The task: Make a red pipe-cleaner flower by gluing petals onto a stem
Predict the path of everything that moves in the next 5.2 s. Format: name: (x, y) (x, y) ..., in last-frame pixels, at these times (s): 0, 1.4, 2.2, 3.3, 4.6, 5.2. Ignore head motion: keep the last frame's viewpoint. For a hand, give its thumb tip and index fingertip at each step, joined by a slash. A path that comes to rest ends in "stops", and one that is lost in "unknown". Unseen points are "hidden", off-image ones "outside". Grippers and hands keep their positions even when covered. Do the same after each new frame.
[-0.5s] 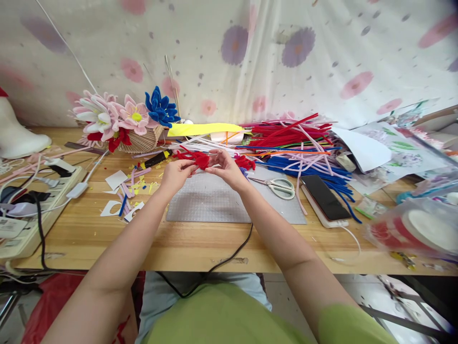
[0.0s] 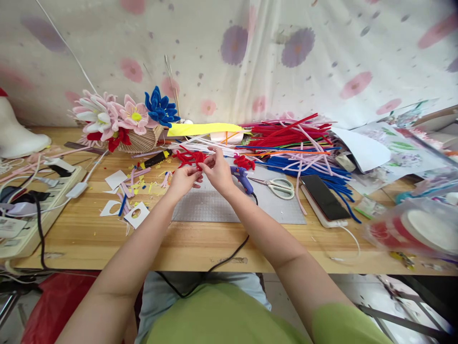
red pipe-cleaner flower on thin stem: (198, 165) (194, 176) (198, 181) (197, 180) (184, 149) (180, 163)
left hand: (202, 172)/(203, 173) (185, 182)/(182, 186) (190, 182)/(187, 187) (192, 181)/(188, 185) (183, 158)/(184, 161) (175, 169)/(177, 165)
right hand: (200, 164)/(206, 149) (210, 173)/(212, 170) (206, 183)/(207, 183) (205, 184)/(212, 184) (231, 138)/(226, 156) (253, 165)/(258, 161)

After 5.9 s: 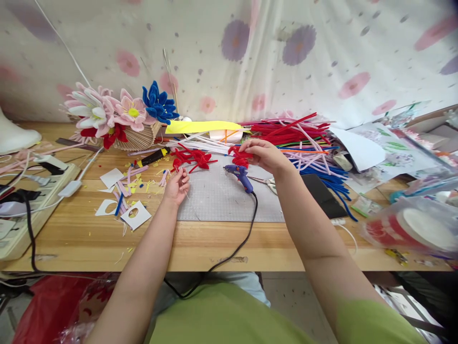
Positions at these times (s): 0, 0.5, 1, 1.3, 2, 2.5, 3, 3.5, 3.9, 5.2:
red pipe-cleaner flower on thin stem: (177, 163) (184, 161) (183, 163) (185, 162) (182, 164) (182, 163) (187, 161) (182, 159) (171, 161) (191, 162)
red pipe-cleaner petal: (235, 151) (200, 179) (192, 177) (193, 177) (191, 176) (191, 176) (194, 180) (191, 180) (184, 177) (195, 177)
left hand: (184, 167)/(184, 169) (199, 176)/(192, 174) (197, 175)/(193, 175) (200, 176)/(195, 175) (198, 175)/(193, 175) (199, 176)/(193, 175) (206, 180)/(195, 173) (204, 180)/(191, 173) (197, 174)/(184, 173) (199, 176)/(199, 172)
right hand: (245, 152)/(243, 151) (203, 176)/(199, 174) (201, 175)/(202, 176) (202, 178)/(201, 179) (209, 176)/(213, 187) (212, 187)/(203, 183) (206, 186)/(198, 188) (208, 185)/(202, 189) (209, 186)/(204, 191) (201, 168)/(199, 168)

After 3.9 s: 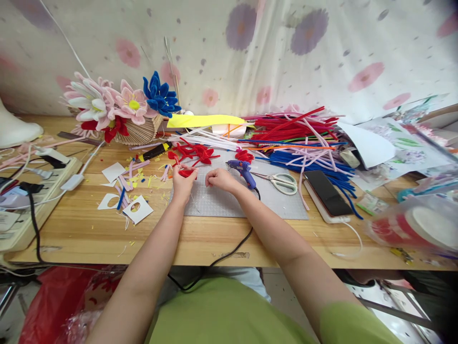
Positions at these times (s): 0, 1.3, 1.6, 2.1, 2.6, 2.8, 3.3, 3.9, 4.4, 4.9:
red pipe-cleaner flower on thin stem: (172, 156) (192, 157) (191, 157) (191, 157) (185, 157) (187, 156) (182, 157) (186, 156) (194, 158) (195, 160)
red pipe-cleaner petal: (186, 172) (197, 172) (196, 173) (196, 173) (192, 172) (191, 172) (192, 171) (195, 170) (200, 173) (200, 173)
left hand: (199, 169)/(186, 167) (201, 171)/(201, 167) (201, 171)/(201, 166) (202, 171)/(201, 166) (199, 169)/(196, 162) (201, 170)/(197, 163) (195, 169)/(193, 162) (199, 171)/(195, 165) (204, 175)/(200, 168) (204, 175)/(201, 169)
right hand: (211, 181)/(206, 186) (203, 163)/(201, 163) (204, 167)/(201, 168) (202, 167)/(200, 169) (202, 168)/(199, 170) (199, 168)/(196, 169) (209, 172)/(210, 180) (242, 184)/(251, 183) (233, 172)/(234, 174) (228, 176)/(233, 182)

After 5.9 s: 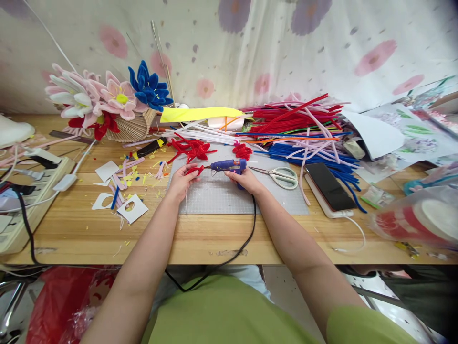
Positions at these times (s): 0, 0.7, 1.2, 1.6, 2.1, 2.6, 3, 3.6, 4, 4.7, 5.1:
red pipe-cleaner flower on thin stem: (190, 156) (190, 156) (190, 155) (190, 156) (190, 155) (190, 155) (190, 155) (190, 156) (190, 155) (188, 156) (180, 151)
right hand: (224, 172)/(230, 176) (224, 172)/(231, 176) (224, 172)/(233, 178) (223, 173)/(233, 178) (223, 172)/(233, 177) (224, 172)/(234, 176) (225, 171)/(234, 176) (225, 170)/(235, 176) (225, 171)/(234, 176) (227, 166)/(234, 168) (233, 167)/(245, 151)

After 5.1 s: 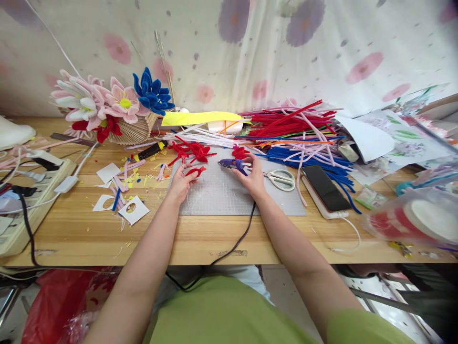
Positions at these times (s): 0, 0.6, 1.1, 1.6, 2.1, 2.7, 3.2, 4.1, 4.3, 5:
red pipe-cleaner flower on thin stem: (182, 154) (180, 151) (180, 150) (185, 115) (200, 157) (198, 160) stops
red pipe-cleaner petal: (196, 171) (198, 173) (198, 174) (199, 177) (187, 176) (191, 179) (193, 179) stops
left hand: (199, 173)/(191, 166) (202, 174)/(190, 157) (203, 175)/(194, 162) (198, 173)/(200, 167) (186, 175)/(188, 170) (189, 180)/(191, 174) (192, 178)/(192, 173) (194, 176)/(196, 170) stops
right hand: (233, 169)/(244, 154) (188, 161)/(194, 166) (186, 163)/(186, 164) (187, 139)/(188, 142) (212, 171)/(211, 173) (209, 176)/(199, 170) stops

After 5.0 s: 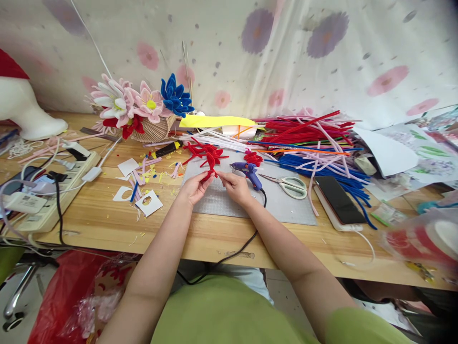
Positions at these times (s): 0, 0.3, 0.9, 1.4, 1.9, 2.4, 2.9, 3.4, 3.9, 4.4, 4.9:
red pipe-cleaner flower on thin stem: (212, 162) (214, 161) (213, 159) (212, 159) (212, 159) (211, 160) (210, 160) (211, 163) (205, 162) (205, 162) (207, 147)
red pipe-cleaner petal: (208, 177) (209, 173) (204, 171) (203, 171) (202, 169) (203, 170) (206, 172) (211, 175) (211, 169) (208, 170) (218, 150)
left hand: (207, 174)/(209, 167) (207, 174)/(209, 166) (214, 169)/(208, 167) (217, 169)/(211, 168) (216, 168)/(211, 168) (216, 168)/(212, 167) (218, 170)/(212, 169) (220, 173)/(213, 172) (217, 169)/(213, 168) (216, 168)/(211, 170) (218, 152)/(211, 154)
right hand: (222, 179)/(213, 172) (223, 176)/(214, 170) (222, 175)/(214, 169) (222, 176)/(213, 170) (221, 177)/(213, 171) (221, 177)/(213, 171) (220, 178)/(212, 172) (218, 177)/(212, 174) (213, 171)/(214, 178) (213, 173)/(211, 179) (211, 152)/(214, 130)

